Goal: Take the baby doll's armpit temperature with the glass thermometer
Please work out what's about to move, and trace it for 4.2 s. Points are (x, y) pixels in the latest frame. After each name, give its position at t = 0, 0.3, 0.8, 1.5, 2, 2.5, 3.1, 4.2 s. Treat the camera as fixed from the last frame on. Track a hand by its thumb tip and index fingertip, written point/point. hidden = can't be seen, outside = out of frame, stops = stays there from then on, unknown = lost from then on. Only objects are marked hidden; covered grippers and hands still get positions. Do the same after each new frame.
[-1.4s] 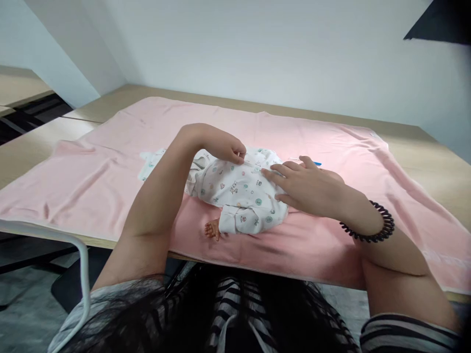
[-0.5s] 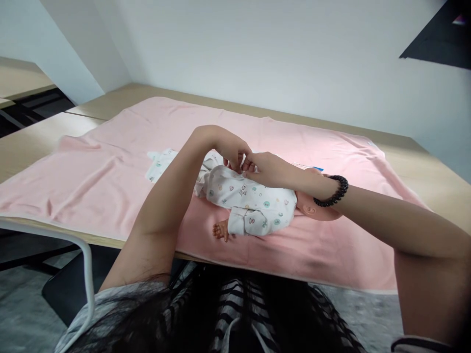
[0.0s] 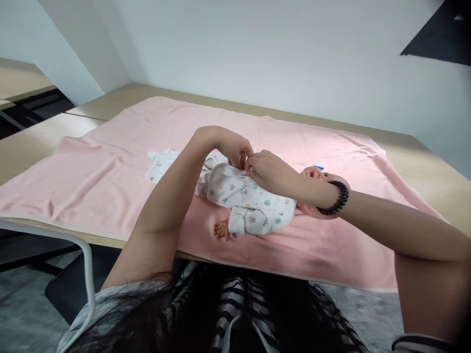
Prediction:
white patterned baby onesie: (235, 188) (235, 188) (235, 188) (235, 187) (235, 187) (235, 188) (234, 187) (256, 183)
left hand: (235, 168)/(247, 172) (235, 167)/(240, 169) (235, 167)/(234, 165) (240, 172)/(248, 175) (240, 173)/(242, 175) (239, 172)/(245, 176) (236, 173)/(229, 170) (320, 259)/(308, 275)
right hand: (250, 171)/(250, 174) (253, 170)/(254, 173) (250, 164)/(248, 164) (250, 166)/(249, 170) (248, 166)/(250, 169) (246, 170)/(246, 167) (250, 173)/(249, 166) (329, 171)/(316, 168)

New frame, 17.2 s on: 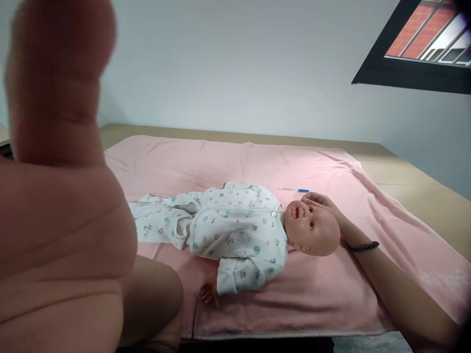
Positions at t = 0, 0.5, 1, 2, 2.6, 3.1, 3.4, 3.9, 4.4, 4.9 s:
glass thermometer with blue end: (294, 189) (295, 190) (295, 182) (285, 133) (283, 129) (288, 137) (286, 135) (285, 135) (278, 133) (311, 103)

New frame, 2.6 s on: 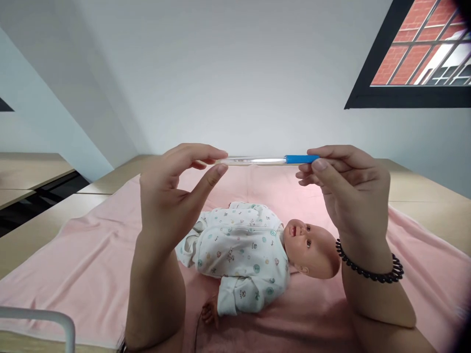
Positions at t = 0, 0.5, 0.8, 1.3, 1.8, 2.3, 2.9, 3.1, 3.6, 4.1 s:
glass thermometer with blue end: (267, 160) (271, 166) (270, 164) (269, 164) (264, 163) (290, 138) (296, 137) (286, 155) (294, 140) (379, 137)
left hand: (227, 169)/(229, 160) (231, 173)/(238, 172) (229, 174)/(235, 167) (226, 173)/(234, 162) (229, 174)/(229, 158) (208, 165)/(209, 149) (175, 156)/(189, 148) (176, 156)/(193, 151) (176, 157)/(197, 150) (184, 158)/(206, 153)
right hand: (312, 163)/(310, 154) (319, 159)/(314, 160) (314, 163)/(312, 159) (311, 164)/(309, 161) (302, 170)/(302, 161) (327, 150)/(322, 150) (329, 148)/(332, 152) (322, 154)/(326, 156) (312, 157)/(313, 160) (305, 171)/(305, 171)

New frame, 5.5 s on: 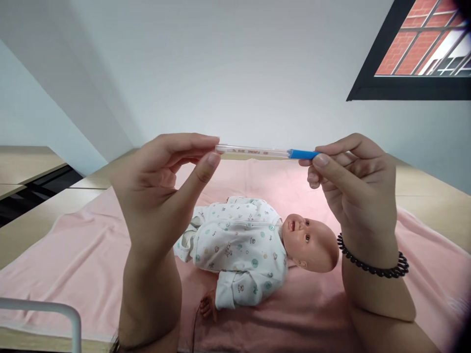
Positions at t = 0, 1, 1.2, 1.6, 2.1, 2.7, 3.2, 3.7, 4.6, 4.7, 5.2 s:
glass thermometer with blue end: (266, 152) (270, 157) (268, 157) (266, 157) (289, 180) (284, 203) stops
left hand: (220, 159)/(220, 139) (224, 167)/(222, 160) (224, 168)/(223, 162) (218, 164)/(218, 158) (240, 183)/(237, 183) (258, 222)/(257, 221) (256, 223)/(255, 226) (248, 226)/(246, 226) stops
right hand: (314, 157)/(321, 157) (321, 155)/(319, 156) (319, 155)/(317, 156) (309, 162)/(312, 152) (303, 183)/(305, 183) (297, 203)/(298, 203) (281, 220)/(272, 214) (284, 226)/(279, 234) (280, 220)/(283, 232) (284, 221)/(280, 233) (284, 232)/(279, 244)

